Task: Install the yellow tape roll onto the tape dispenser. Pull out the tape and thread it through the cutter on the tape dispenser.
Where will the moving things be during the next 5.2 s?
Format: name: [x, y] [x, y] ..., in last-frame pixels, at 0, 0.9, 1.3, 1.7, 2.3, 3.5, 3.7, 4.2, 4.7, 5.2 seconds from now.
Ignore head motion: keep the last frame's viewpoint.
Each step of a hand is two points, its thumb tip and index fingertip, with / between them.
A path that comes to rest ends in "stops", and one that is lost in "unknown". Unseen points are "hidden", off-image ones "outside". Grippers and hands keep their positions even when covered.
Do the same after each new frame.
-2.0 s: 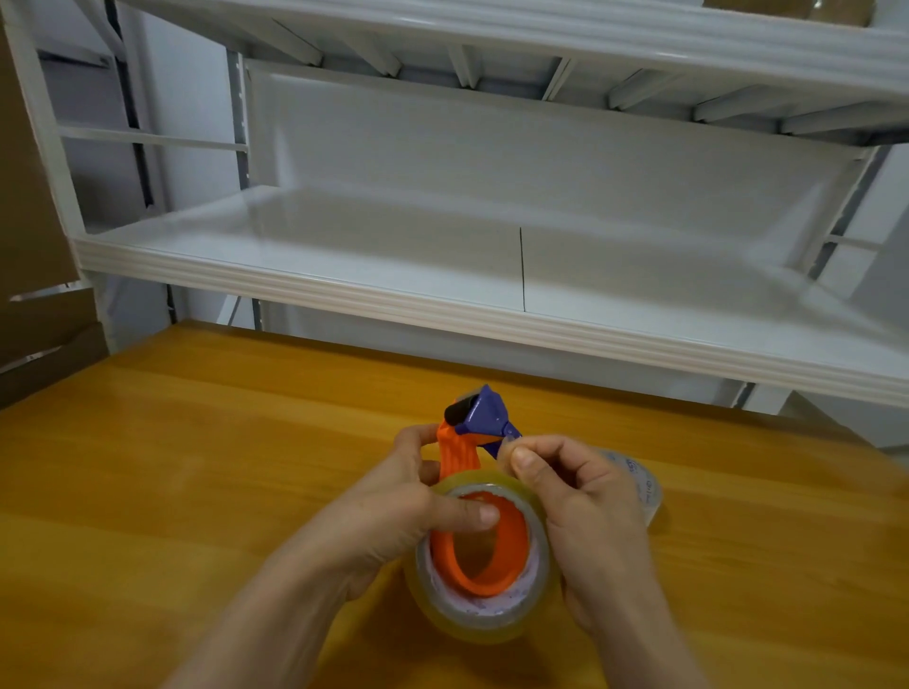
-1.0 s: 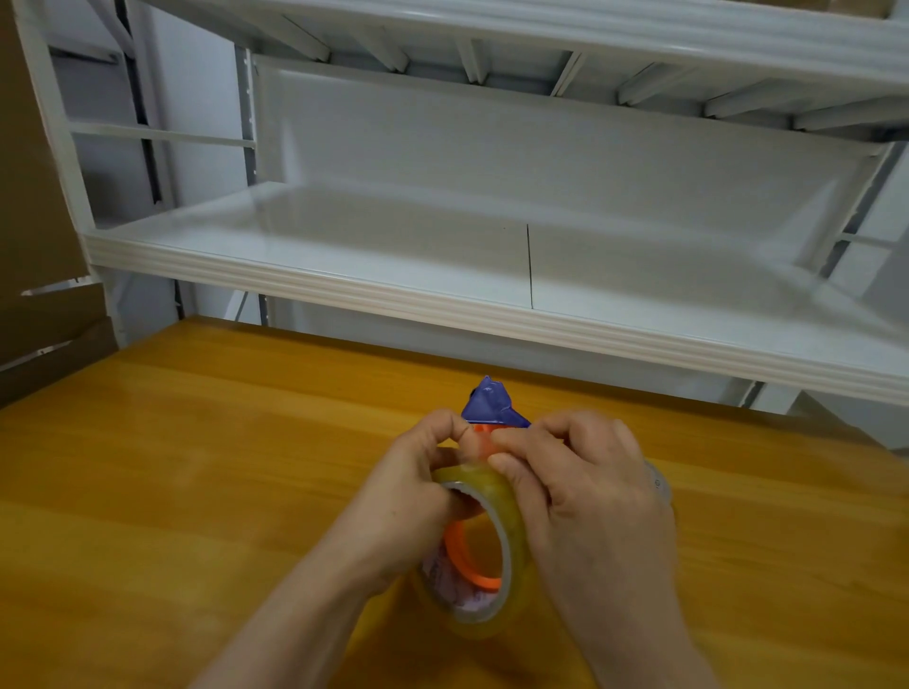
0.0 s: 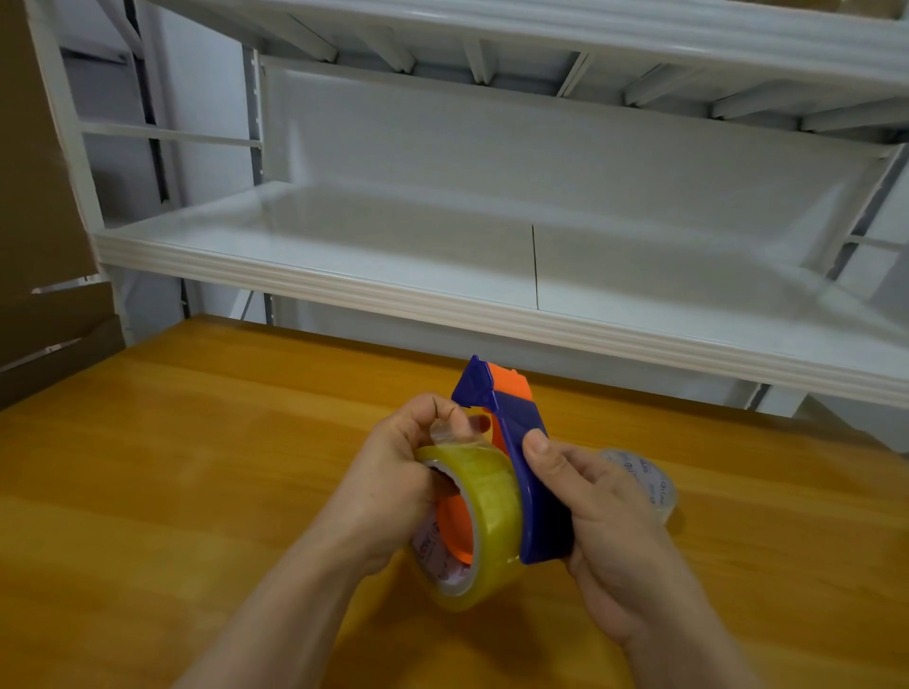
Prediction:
blue and orange tape dispenser: [518, 462] [508, 457] [492, 462] [486, 462] [473, 474] [492, 470] [484, 473] [475, 470] [452, 524] [468, 628]
yellow tape roll: [469, 524] [455, 513] [457, 525] [447, 520] [449, 518] [441, 486] [434, 486] [425, 481] [422, 487] [454, 544]
left hand: [474, 473]/[476, 444] [450, 477]/[465, 440] [451, 481]/[478, 438] [470, 433]/[475, 428] [445, 449]/[459, 440] [401, 387]/[405, 407] [396, 379]/[401, 400] [389, 385]/[392, 402] [429, 397]/[425, 406] [480, 428]/[482, 426]
right hand: [526, 444]/[505, 447] [532, 439]/[494, 439] [527, 448]/[493, 442] [521, 457]/[490, 428] [424, 513]/[463, 454] [439, 540]/[469, 444] [437, 545]/[460, 447] [428, 539]/[460, 437] [500, 444]/[446, 465] [464, 476]/[461, 469]

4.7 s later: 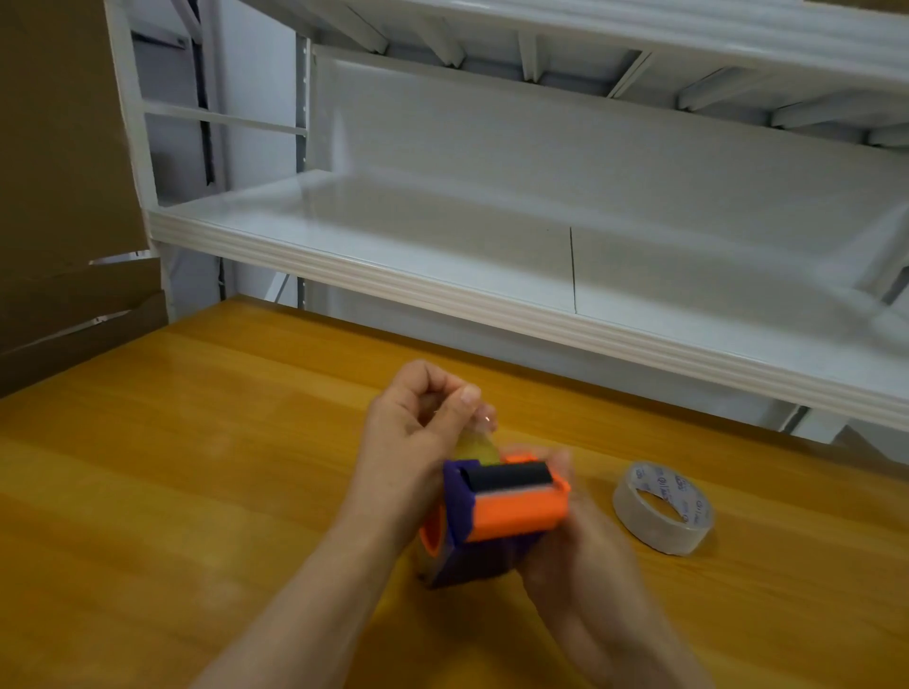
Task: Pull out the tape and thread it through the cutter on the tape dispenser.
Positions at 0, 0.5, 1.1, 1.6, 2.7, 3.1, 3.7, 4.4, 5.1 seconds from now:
blue and orange tape dispenser: [490, 523] [502, 629] [553, 570] [569, 550] [587, 530] [572, 520] [563, 504] [567, 495] [562, 480]
yellow tape roll: [462, 483] [491, 543] [563, 498] [577, 476] [601, 478] [592, 476] [574, 455] [569, 443] [561, 434]
left hand: [472, 393]/[468, 402] [523, 429]/[524, 426] [513, 639]/[584, 541] [565, 617]/[615, 526] [590, 597]/[615, 553] [574, 590]/[593, 546] [572, 566]/[593, 523] [572, 558]/[587, 504] [573, 541]/[587, 485]
right hand: [545, 447]/[486, 463] [506, 476]/[502, 468] [583, 451]/[578, 444] [590, 445]/[576, 456] [612, 439]/[607, 451] [619, 437]/[614, 447] [627, 432]/[621, 438] [629, 433]/[630, 431] [592, 421]/[605, 416]

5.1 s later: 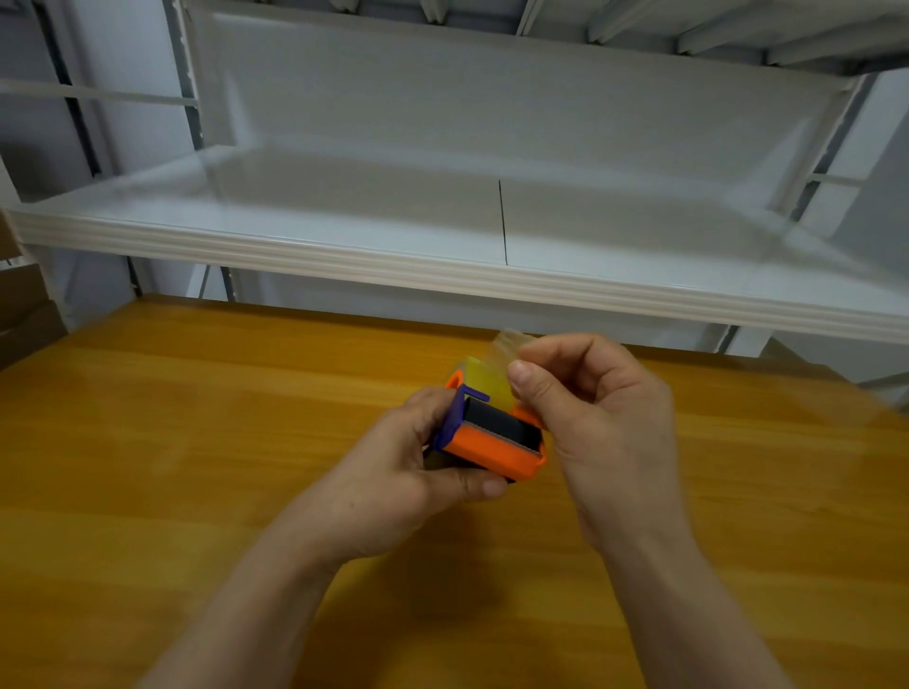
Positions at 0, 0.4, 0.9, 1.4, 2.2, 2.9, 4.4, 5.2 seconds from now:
blue and orange tape dispenser: [489, 430] [453, 396] [447, 392] [446, 390] [452, 389] [457, 398] [482, 396] [471, 387]
yellow tape roll: [483, 385] [438, 346] [426, 341] [435, 335] [449, 334] [463, 341] [447, 343] [435, 338]
left hand: [505, 488]/[513, 431] [486, 444]/[487, 389] [472, 438]/[472, 383] [475, 444]/[466, 393] [476, 443]/[485, 383] [477, 457]/[488, 398] [509, 449]/[491, 393] [496, 444]/[488, 394]
right hand: [512, 366]/[521, 360] [470, 307]/[480, 309] [458, 305]/[462, 308] [471, 295]/[469, 300] [506, 330]/[492, 329] [516, 338]/[501, 341] [486, 333]/[476, 329] [475, 335]/[462, 331]

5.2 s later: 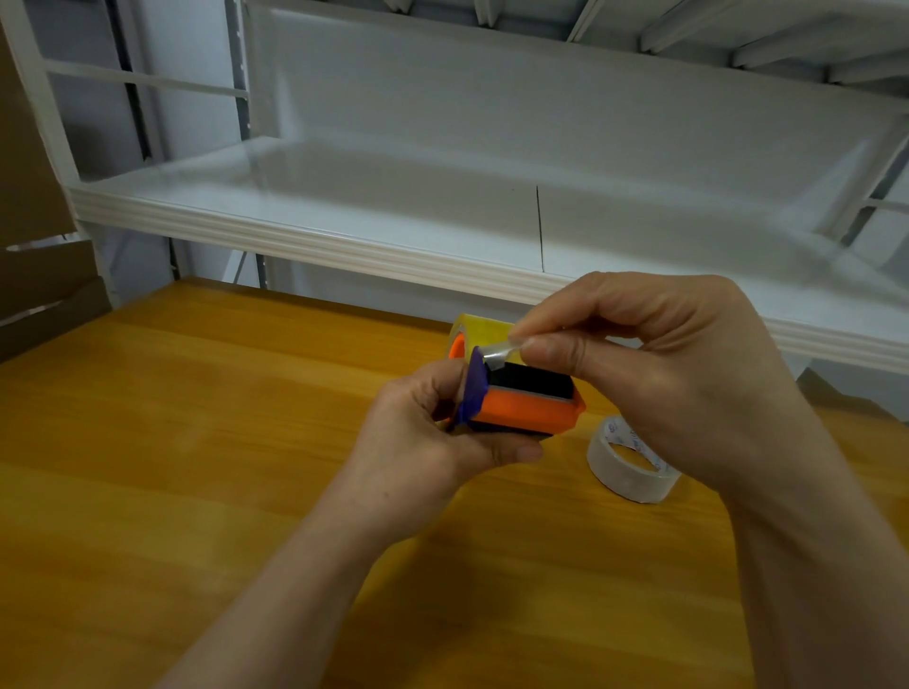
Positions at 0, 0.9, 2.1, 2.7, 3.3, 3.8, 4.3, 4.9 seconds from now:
blue and orange tape dispenser: [514, 393] [517, 390] [522, 399] [519, 425] [524, 398] [557, 404] [540, 395] [514, 405]
yellow tape roll: [481, 341] [491, 334] [507, 338] [486, 352] [461, 370] [501, 380] hidden hidden
left hand: [538, 455]/[531, 402] [549, 459]/[476, 292] [563, 462]/[520, 329] [563, 452]/[538, 377] [612, 456]/[438, 259] [574, 479]/[497, 283] [548, 475]/[539, 333] [535, 465]/[528, 351]
right hand: [528, 342]/[517, 337] [549, 310]/[539, 306] [542, 295]/[532, 310] [552, 291]/[528, 321] [584, 317]/[558, 304] [621, 272]/[604, 278] [588, 283]/[578, 261] [565, 308]/[553, 271]

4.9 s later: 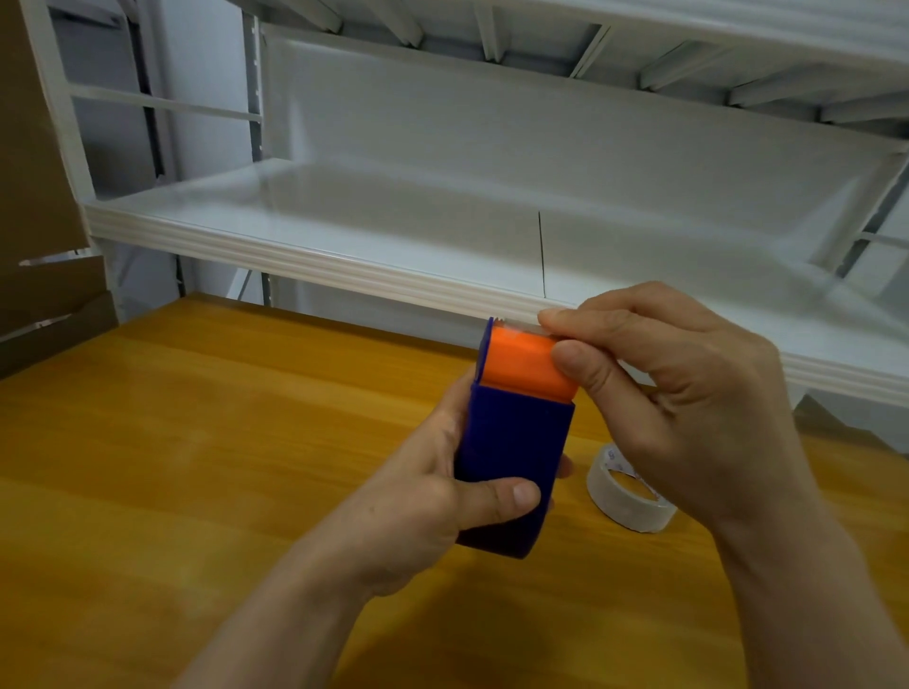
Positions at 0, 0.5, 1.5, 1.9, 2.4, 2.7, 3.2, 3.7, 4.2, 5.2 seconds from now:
blue and orange tape dispenser: [517, 435] [501, 430] [496, 408] [502, 408] [483, 401] [475, 393] [460, 380] [473, 401] [472, 401] [468, 467]
left hand: [538, 495]/[531, 381] [527, 480]/[521, 380] [513, 468]/[487, 333] [514, 474]/[493, 338] [512, 463]/[472, 332] [508, 454]/[452, 318] [502, 451]/[428, 326] [431, 382]/[426, 347] [408, 379]/[408, 354] [410, 445]/[412, 465]
right hand: [568, 342]/[557, 306] [555, 356]/[545, 328] [549, 346]/[557, 296] [554, 385]/[573, 248] [494, 450]/[487, 399] [494, 444]/[473, 396] [490, 427]/[484, 382] [489, 430]/[502, 385] [482, 429]/[501, 378] [466, 473]/[492, 456]

